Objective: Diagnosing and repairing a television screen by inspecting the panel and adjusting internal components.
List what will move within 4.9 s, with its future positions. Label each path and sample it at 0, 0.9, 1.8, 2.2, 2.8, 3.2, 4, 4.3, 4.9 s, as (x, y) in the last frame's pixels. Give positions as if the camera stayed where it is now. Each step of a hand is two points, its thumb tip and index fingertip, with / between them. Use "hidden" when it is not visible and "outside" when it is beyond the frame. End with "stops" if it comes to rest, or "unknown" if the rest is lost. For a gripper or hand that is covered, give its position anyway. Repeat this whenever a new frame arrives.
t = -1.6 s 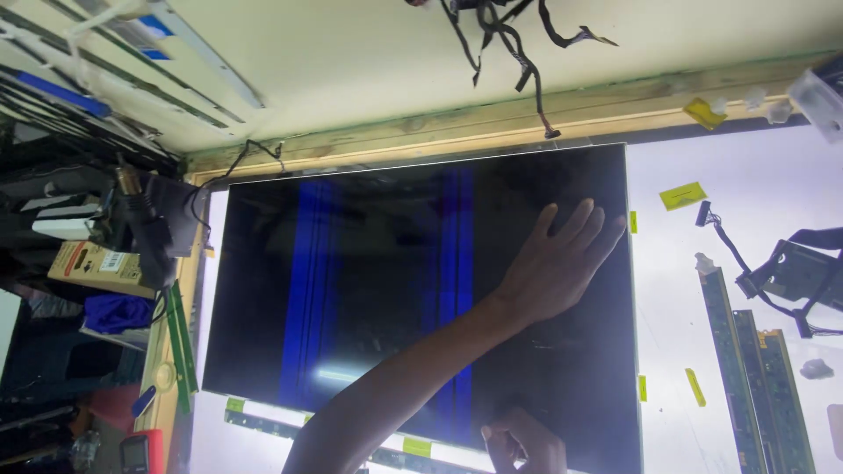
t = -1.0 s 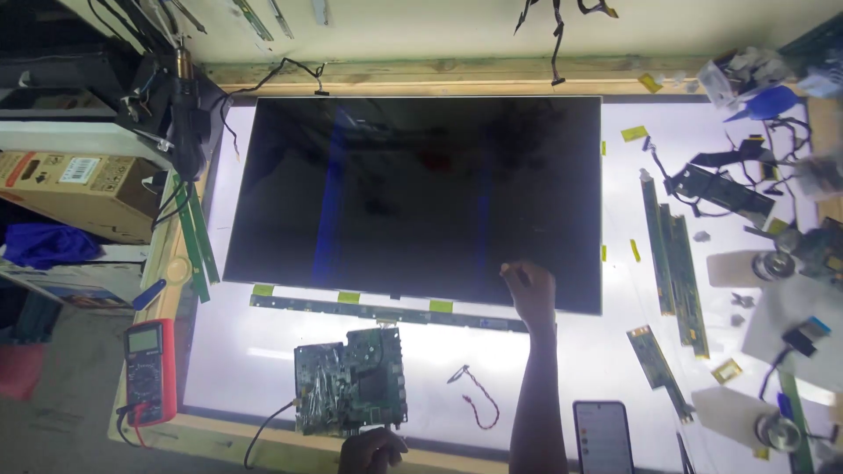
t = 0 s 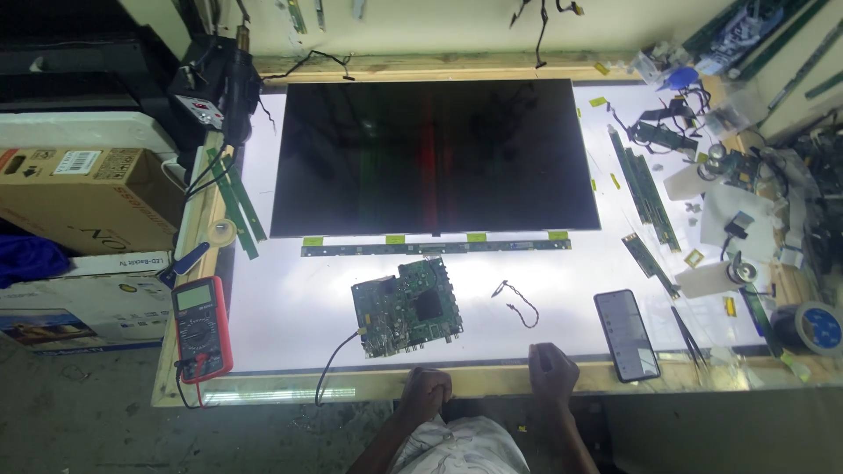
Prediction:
left hand: (437, 394)/(444, 402) (461, 368)/(470, 374) (557, 230)/(545, 219) (547, 240)/(555, 223) (544, 261)/(556, 233) (543, 262)/(556, 232) (544, 260)/(551, 240) (548, 257)/(552, 235) (548, 255)/(550, 242)
right hand: (534, 346)/(534, 357) (582, 256)/(595, 242) (584, 225)/(572, 221) (587, 229)/(579, 219) (580, 248)/(568, 230) (578, 252)/(566, 233) (570, 253)/(557, 236) stops

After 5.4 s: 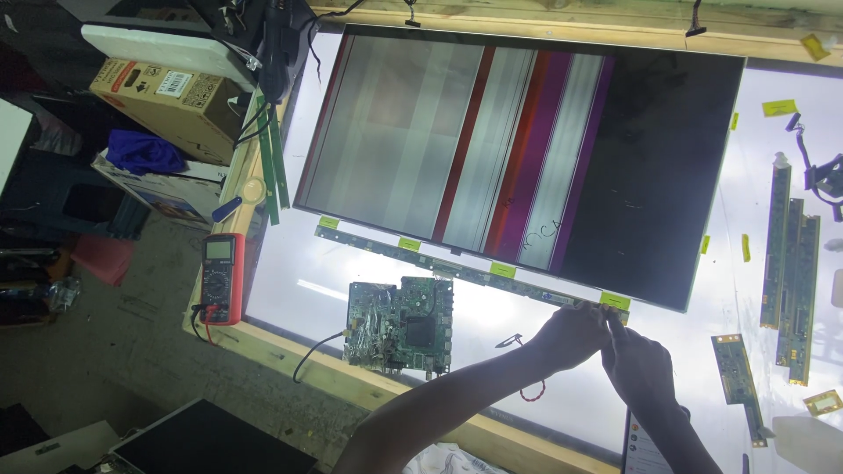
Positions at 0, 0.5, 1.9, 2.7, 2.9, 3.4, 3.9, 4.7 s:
black power cable: (308, 353) (308, 353) (308, 353) (308, 353) (308, 353) (308, 353) (338, 332) (349, 322)
left hand: (597, 325)/(609, 317) (594, 326)/(604, 313) (575, 336)/(608, 311) (587, 315)/(597, 305) (585, 316)/(599, 304) (478, 341)/(486, 331) (324, 364)/(325, 351) (344, 336)/(344, 332)
right hand: (603, 340)/(604, 308) (605, 341)/(609, 311) (590, 387)/(600, 358) (588, 380)/(594, 355) (574, 388)/(583, 362) (533, 416)/(537, 386) (494, 410)/(494, 379) (441, 336)/(460, 341)

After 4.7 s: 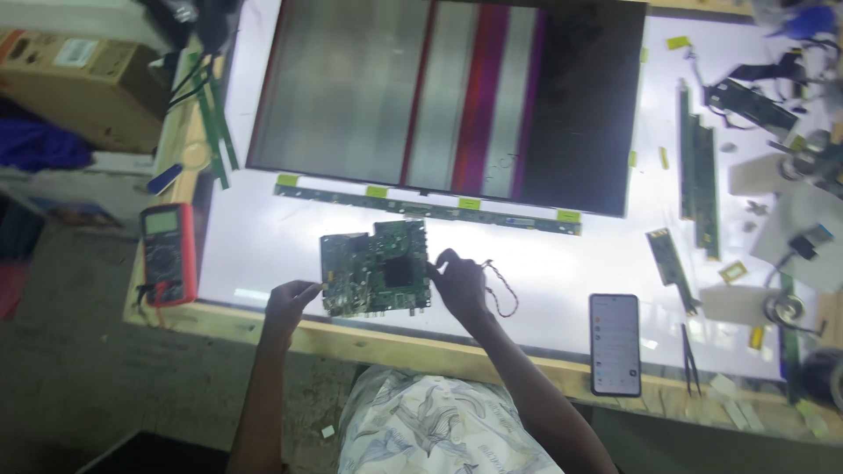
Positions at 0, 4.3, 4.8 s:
right hand: (423, 264)/(441, 268) outside outside

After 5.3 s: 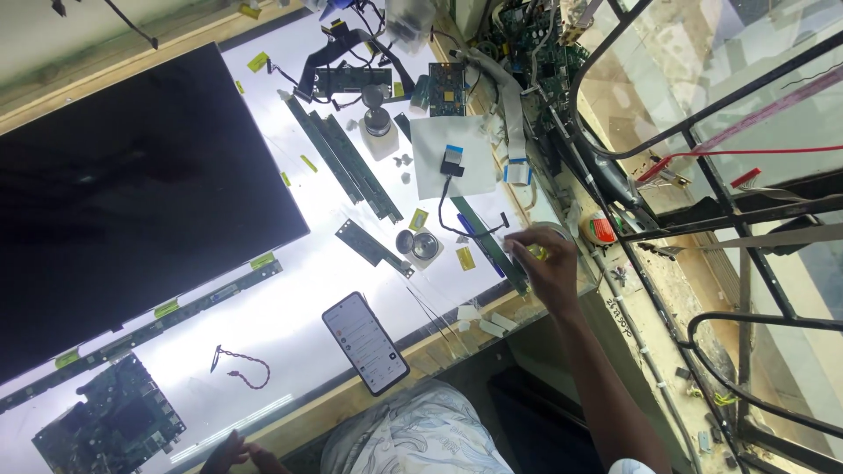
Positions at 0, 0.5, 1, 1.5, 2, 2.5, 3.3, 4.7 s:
smartphone: (365, 342) (365, 342) (365, 342) (363, 336) (499, 301) (552, 258) stops
small white cotton wad: (511, 245) (374, 373) (364, 389) (430, 384) (576, 393) (600, 405) hidden (446, 256)
left hand: (243, 460)/(255, 442) (372, 377)/(367, 371) (356, 391)/(357, 386) (356, 359)/(403, 341) (501, 318)/(544, 317) (553, 268)/(585, 276) (368, 380)/(390, 367) (349, 383)/(362, 387)
right hand: (505, 247)/(506, 244) (378, 376)/(374, 366) (369, 392)/(367, 380) (430, 384)/(428, 378) (582, 401)/(579, 390) (608, 409)/(603, 394) (571, 246)/(566, 238) (446, 256)/(442, 256)

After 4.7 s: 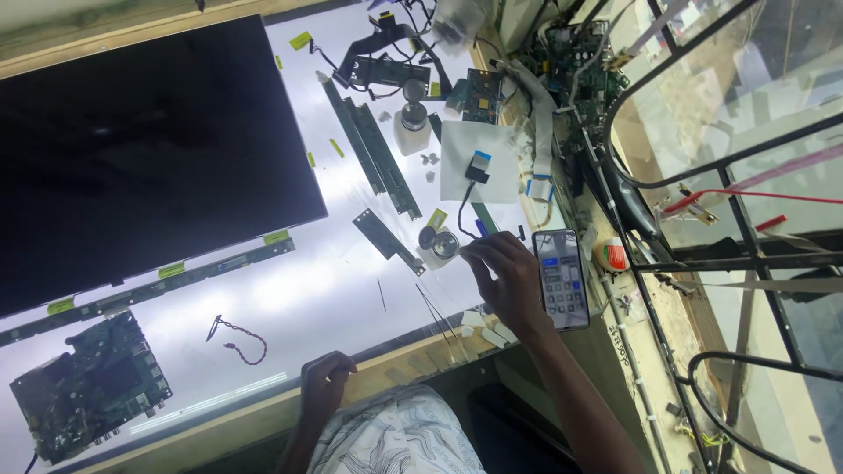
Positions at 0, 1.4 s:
left hand: (342, 368)/(354, 373) (311, 336)/(322, 338)
right hand: (464, 252)/(461, 251) (424, 244)/(425, 245)

